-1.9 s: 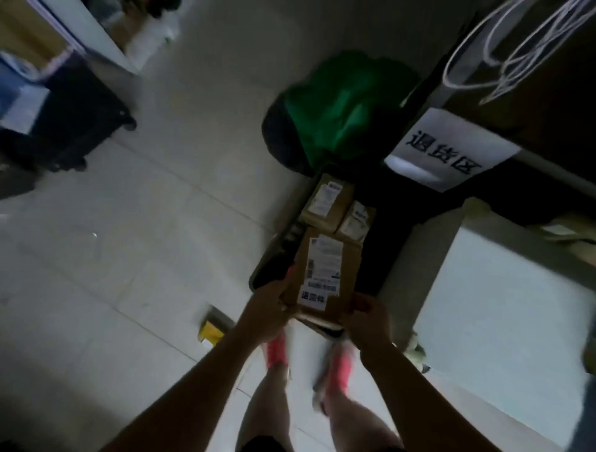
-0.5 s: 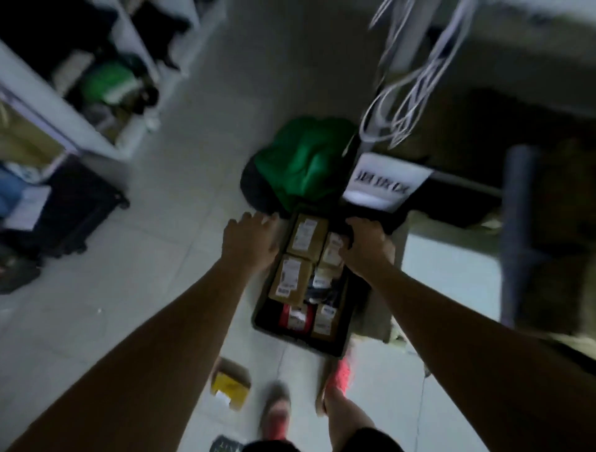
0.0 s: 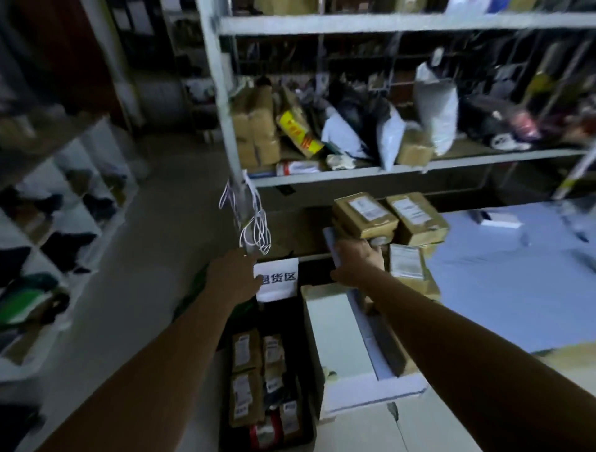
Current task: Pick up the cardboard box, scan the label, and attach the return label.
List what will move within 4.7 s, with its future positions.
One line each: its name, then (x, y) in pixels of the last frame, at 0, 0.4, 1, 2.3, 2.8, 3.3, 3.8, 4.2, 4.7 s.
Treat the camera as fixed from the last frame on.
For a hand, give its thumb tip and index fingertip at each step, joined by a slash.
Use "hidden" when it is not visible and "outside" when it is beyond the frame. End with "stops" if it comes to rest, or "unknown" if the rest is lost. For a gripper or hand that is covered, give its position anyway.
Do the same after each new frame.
taped cardboard box with red-marked label: (416, 218) (416, 218) (416, 218) (450, 209) (582, 238) outside outside outside outside
left hand: (263, 276)/(257, 255) (418, 282)/(408, 265) (466, 257)/(453, 240) (457, 226)/(451, 229) outside/(584, 268) outside outside outside/(591, 282) outside/(592, 270)
right hand: (332, 274)/(336, 254) (489, 299)/(483, 266) (543, 262)/(531, 241) (471, 221)/(465, 205) outside/(586, 241) outside outside outside outside

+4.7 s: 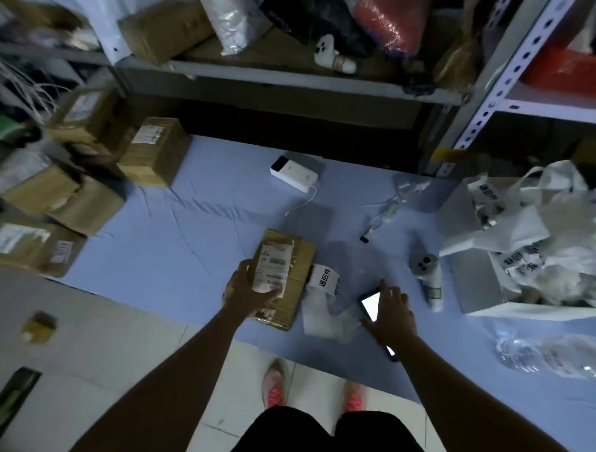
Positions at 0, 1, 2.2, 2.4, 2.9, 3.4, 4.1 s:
taped cardboard box with red-marked label: (281, 278) (274, 272) (271, 254) (272, 250) (281, 252) stops
black handheld phone scanner: (384, 322) (331, 286) (352, 286) (361, 296) (390, 325) stops
strip of white return labels: (324, 300) (324, 300) (324, 300) (324, 300) (324, 300) (332, 301) (331, 289)
left hand: (283, 291)/(255, 265) (264, 302)/(250, 269) (265, 281)/(244, 250) (268, 274)/(246, 249) (276, 273)/(254, 256) (314, 283)/(305, 279) (322, 269)/(319, 255)
right hand: (360, 318)/(385, 282) (308, 286)/(318, 273) (327, 295)/(345, 254) (337, 298)/(360, 263) (370, 314)/(399, 299) (338, 290)/(342, 262) (328, 269)/(333, 254)

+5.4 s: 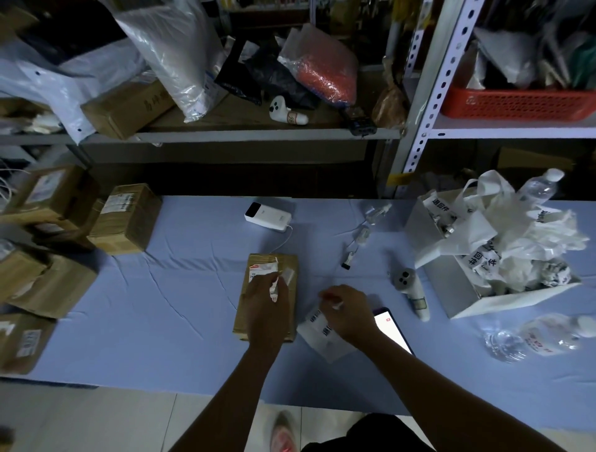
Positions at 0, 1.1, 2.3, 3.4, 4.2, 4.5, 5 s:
taped cardboard box with red-marked label: (267, 295) (265, 297) (271, 297) outside outside outside outside
strip of white return labels: (325, 331) (341, 327) stops
white return sticker with black characters: (276, 289) (253, 309) (258, 314) outside outside outside outside
left hand: (277, 277)/(277, 275) (250, 306)/(250, 292) (248, 314)/(245, 300) outside outside outside outside
right hand: (321, 304)/(321, 304) (266, 307)/(271, 299) (270, 311)/(283, 295) outside outside outside outside

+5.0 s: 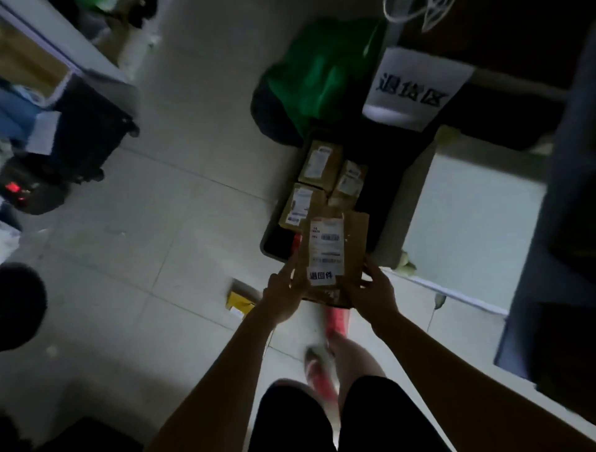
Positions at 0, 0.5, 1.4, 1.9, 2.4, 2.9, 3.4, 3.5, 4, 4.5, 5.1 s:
taped cardboard box with red-marked label: (332, 254) (338, 227) (333, 222) (333, 222) (333, 222) (333, 222) (333, 222) (333, 222) hidden hidden hidden
white return sticker with black characters: (321, 276) (328, 237) (321, 239) (321, 239) hidden hidden hidden hidden hidden hidden hidden
left hand: (314, 275)/(306, 249) (320, 240)/(318, 220) (317, 170)/(315, 133) (498, 105)/outside outside outside unknown
right hand: (336, 279)/(355, 256) (337, 239)/(352, 230) (378, 184)/(382, 162) outside outside outside outside unknown

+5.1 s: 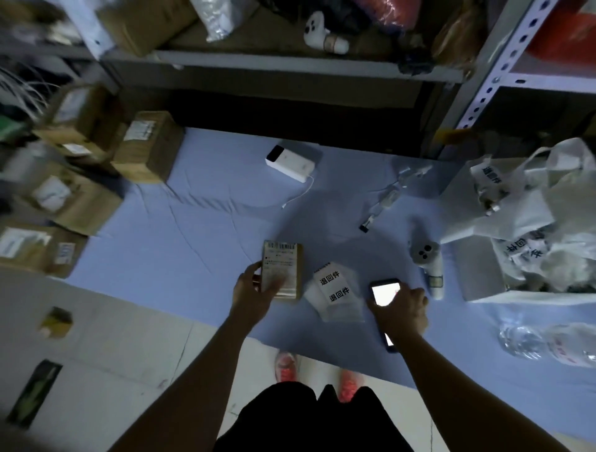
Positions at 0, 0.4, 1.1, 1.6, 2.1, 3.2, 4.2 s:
small cardboard box with barcode label: (282, 269) (273, 269) (255, 263) (257, 263) (276, 267) stops
black handheld phone scanner: (391, 314) (387, 287) (356, 263) (370, 268) (393, 312) (397, 308) (397, 308)
white return sticker with black characters: hidden hidden hidden hidden hidden (321, 273) (284, 271)
left hand: (283, 279)/(266, 262) (275, 278)/(260, 266) (258, 269)/(246, 255) (262, 270)/(249, 257) (274, 272)/(258, 264) (324, 273)/(321, 274) (298, 263)/(293, 258)
right hand: (365, 297)/(399, 293) (359, 280)/(390, 265) (335, 278)/(343, 232) (350, 284)/(361, 241) (370, 306)/(398, 285) (326, 273)/(324, 268) (310, 257)/(315, 243)

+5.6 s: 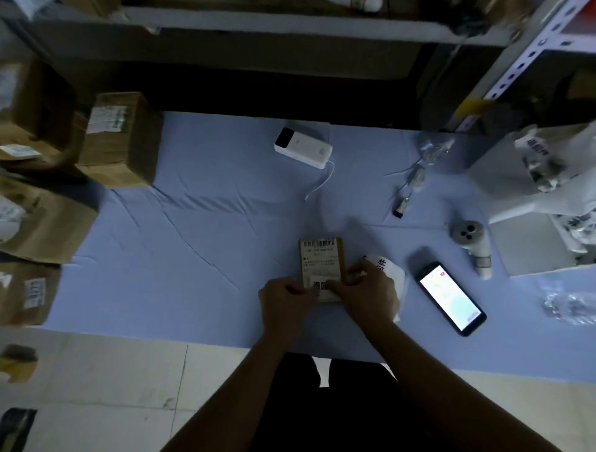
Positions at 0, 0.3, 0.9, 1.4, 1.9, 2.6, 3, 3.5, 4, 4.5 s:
small cardboard box with barcode label: (321, 268) (319, 268) (212, 336) outside outside outside (29, 239) (98, 222) (92, 216) (92, 216)
white return sticker with black characters: (323, 285) (322, 287) (225, 347) outside outside outside (36, 249) (103, 229) (61, 210) hidden
left hand: (318, 289)/(308, 298) (318, 290)/(302, 282) (202, 346)/(199, 352) outside outside outside (22, 251)/(32, 247) (91, 234)/(95, 230) (34, 218)/(40, 208) outside
right hand: (328, 281)/(347, 276) (326, 292)/(340, 282) (242, 338)/(245, 328) outside outside outside (32, 249)/(44, 246) (100, 230)/(107, 228) (57, 224)/(67, 218) outside

